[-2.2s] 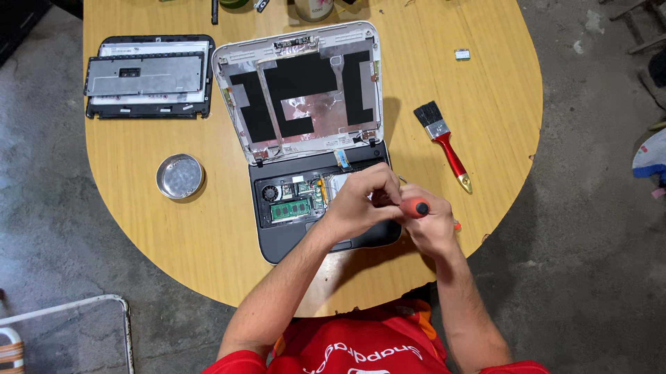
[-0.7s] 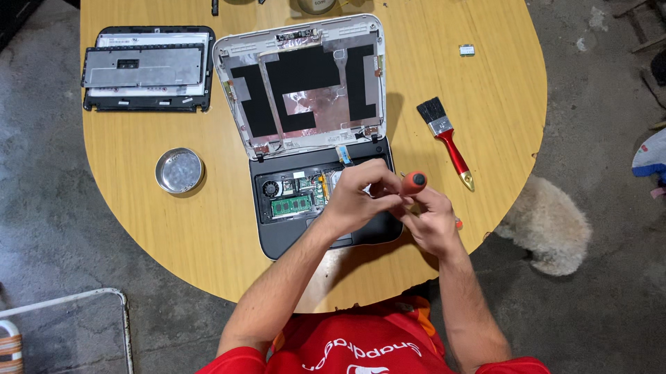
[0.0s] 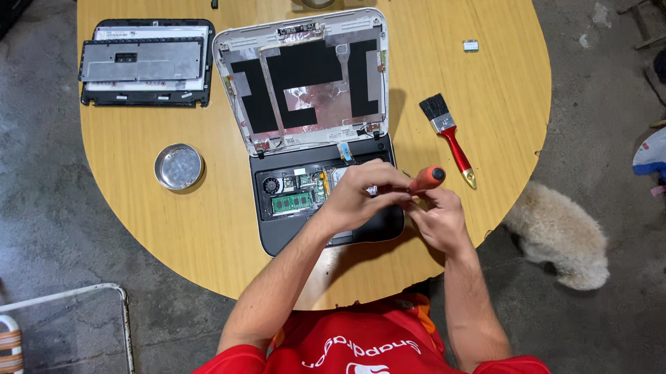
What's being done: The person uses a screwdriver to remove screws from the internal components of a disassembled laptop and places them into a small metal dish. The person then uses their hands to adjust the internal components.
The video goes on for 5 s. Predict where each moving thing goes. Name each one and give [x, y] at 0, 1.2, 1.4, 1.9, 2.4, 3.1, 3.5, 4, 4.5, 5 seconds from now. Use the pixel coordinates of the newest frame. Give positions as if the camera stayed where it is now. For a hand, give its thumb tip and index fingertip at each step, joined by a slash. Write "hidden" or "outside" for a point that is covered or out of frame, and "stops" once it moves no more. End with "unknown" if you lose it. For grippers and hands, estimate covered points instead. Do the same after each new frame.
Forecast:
long screwdriver with orange-red handle: [413, 188] [470, 165] [459, 163] [408, 158] [310, 166] [312, 147] [334, 153] [449, 123] [430, 111] [419, 106]
tiny metal screw: hidden [374, 219] [362, 220] [301, 215] [164, 184] hidden hidden hidden hidden hidden
left hand: [411, 194]/[417, 190] [375, 226]/[376, 212] [365, 224]/[365, 214] [301, 215]/[297, 213] [162, 186]/[159, 188] [157, 179]/[158, 173] [190, 191]/[182, 169] [264, 170]/[263, 163] [415, 116]/[418, 80] [417, 109]/[424, 81]
right hand: [403, 200]/[403, 195] [425, 195]/[427, 185] [414, 193]/[417, 184] [366, 191]/[369, 181] [281, 209]/[282, 201] [285, 188]/[285, 179] [300, 194]/[302, 184] [395, 141]/[395, 135] [406, 130]/[399, 125] [391, 132]/[387, 121]

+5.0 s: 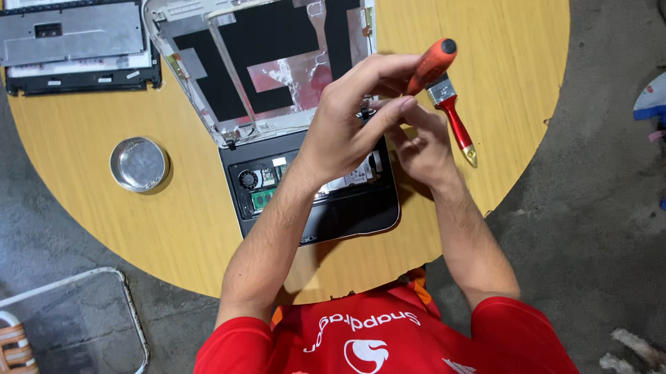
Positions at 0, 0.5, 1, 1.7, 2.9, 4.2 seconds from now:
long screwdriver with orange-red handle: [413, 88] [409, 99] [398, 108] [389, 117] [400, 122] [404, 125]
left hand: [412, 99]/[420, 61] [409, 109]/[421, 81] [410, 120]/[404, 107] [404, 134]/[387, 129] [394, 136]/[395, 129] [403, 142]/[397, 133]
right hand: [380, 115]/[374, 103] [382, 123]/[369, 108] [383, 133]/[371, 121] [378, 126]/[375, 136] [384, 130]/[391, 130] [382, 132]/[390, 133]

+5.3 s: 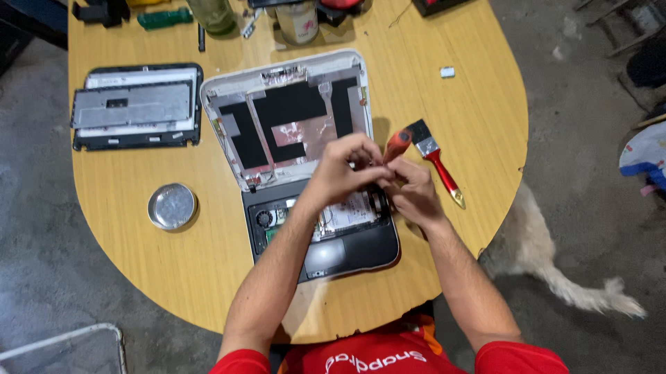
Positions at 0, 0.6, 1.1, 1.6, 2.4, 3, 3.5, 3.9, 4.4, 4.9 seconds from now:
long screwdriver with orange-red handle: [388, 157] [417, 138] [449, 130] [452, 127] [442, 129] [432, 134] [401, 142] [399, 148] [400, 152] [404, 142]
tiny metal screw: hidden hidden hidden [368, 186] [361, 187] [311, 201] [169, 232] hidden hidden hidden
left hand: [390, 172]/[382, 160] [356, 139]/[351, 146] [365, 169]/[364, 163] [350, 186]/[366, 188] [362, 194]/[359, 187] [311, 200]/[312, 206] [167, 237]/[166, 240] [155, 228]/[157, 229] [153, 228]/[155, 230] [178, 233]/[177, 235]
right hand: [377, 178]/[380, 178] [380, 166]/[377, 160] [390, 163]/[388, 156] [403, 160]/[411, 151] [393, 163]/[402, 155] [381, 173]/[390, 163] [363, 183]/[371, 171] [368, 179]/[378, 169] [371, 179]/[380, 167] [360, 178]/[370, 173]

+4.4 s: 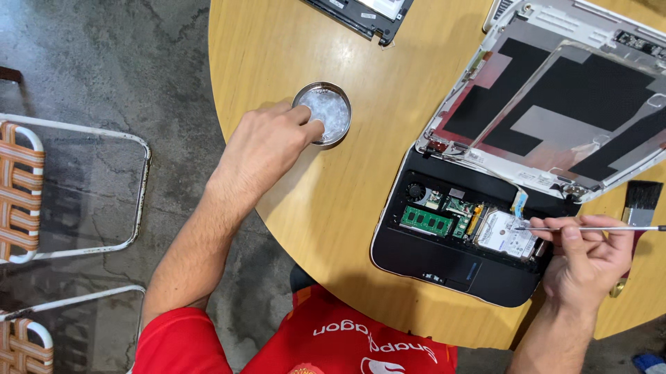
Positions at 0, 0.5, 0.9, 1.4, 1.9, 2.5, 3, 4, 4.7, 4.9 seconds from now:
long screwdriver with orange-red handle: [647, 229] outside outside outside outside outside [640, 274] [660, 305] [546, 209] [523, 229]
left hand: [298, 132]/[301, 138] [348, 176]/[346, 176] [418, 234]/[420, 231] [434, 233]/[444, 231] [432, 229]/[442, 229] [415, 230]/[425, 230] [392, 234]/[392, 215] [391, 218]/[391, 211] [388, 220]/[392, 216] [403, 222]/[405, 214]
right hand: [567, 224]/[589, 219] [562, 219]/[580, 221] [607, 265]/[620, 263] [623, 302]/[634, 296] [605, 287]/[615, 283] [577, 272]/[587, 269] [538, 254]/[548, 249] [549, 263]/[564, 261] [495, 209]/[498, 203] [496, 220]/[492, 219]

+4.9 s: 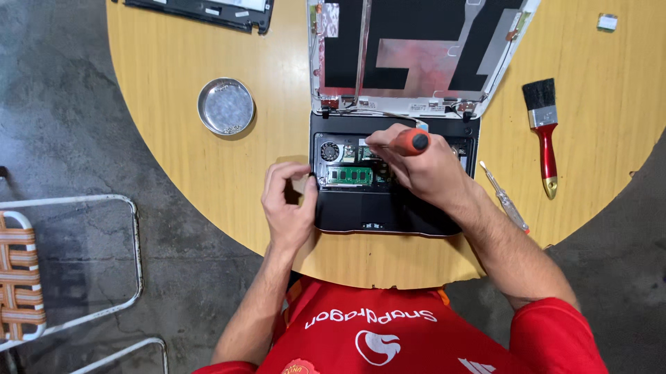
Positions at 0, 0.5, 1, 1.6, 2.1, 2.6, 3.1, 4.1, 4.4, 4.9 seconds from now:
long screwdriver with orange-red handle: [399, 144] [407, 140] [379, 132] [394, 132] [400, 140] [394, 145] [397, 137] [398, 130] [403, 148] [402, 126]
left hand: [311, 176]/[307, 167] [403, 155]/[432, 124] [409, 139]/[386, 131] [401, 151]/[400, 147] [401, 156]/[397, 148] [407, 163]/[393, 156] [403, 157]/[398, 150] [399, 150]/[402, 146] [406, 158]/[399, 152] [400, 146]/[406, 142]
right hand: [373, 144]/[372, 145] [381, 157]/[393, 159] [372, 158]/[384, 151] [379, 160]/[380, 148] [392, 150]/[389, 158] [382, 158]/[388, 153] [391, 147]/[390, 157] [388, 148]/[388, 143] [384, 152]/[388, 158] [389, 150]/[387, 151]

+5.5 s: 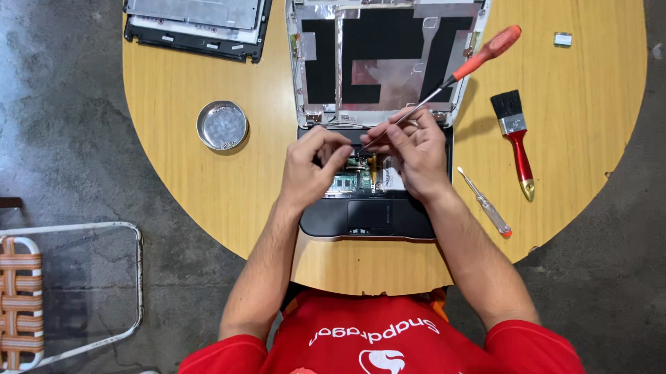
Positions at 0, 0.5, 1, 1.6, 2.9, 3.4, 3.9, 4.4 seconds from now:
long screwdriver with orange-red handle: [454, 78] [460, 95] [459, 96] [458, 94] [423, 103] [445, 95] [421, 105] [325, 88]
tiny metal screw: [361, 150] [356, 150] [356, 150] [355, 148] [206, 139] hidden hidden hidden
left hand: [351, 147]/[351, 142] [359, 155]/[354, 145] [356, 151]/[355, 147] [354, 149]/[352, 147] [202, 136]/[201, 138] [194, 146]/[199, 147] [295, 182]/[291, 164] [301, 189]/[291, 169]
right hand: [389, 125]/[392, 120] [393, 122]/[401, 121] [390, 125]/[398, 123] [386, 124]/[396, 122] [365, 135]/[374, 128] [377, 131]/[389, 129] [367, 141]/[369, 132] [296, 124]/[294, 113]

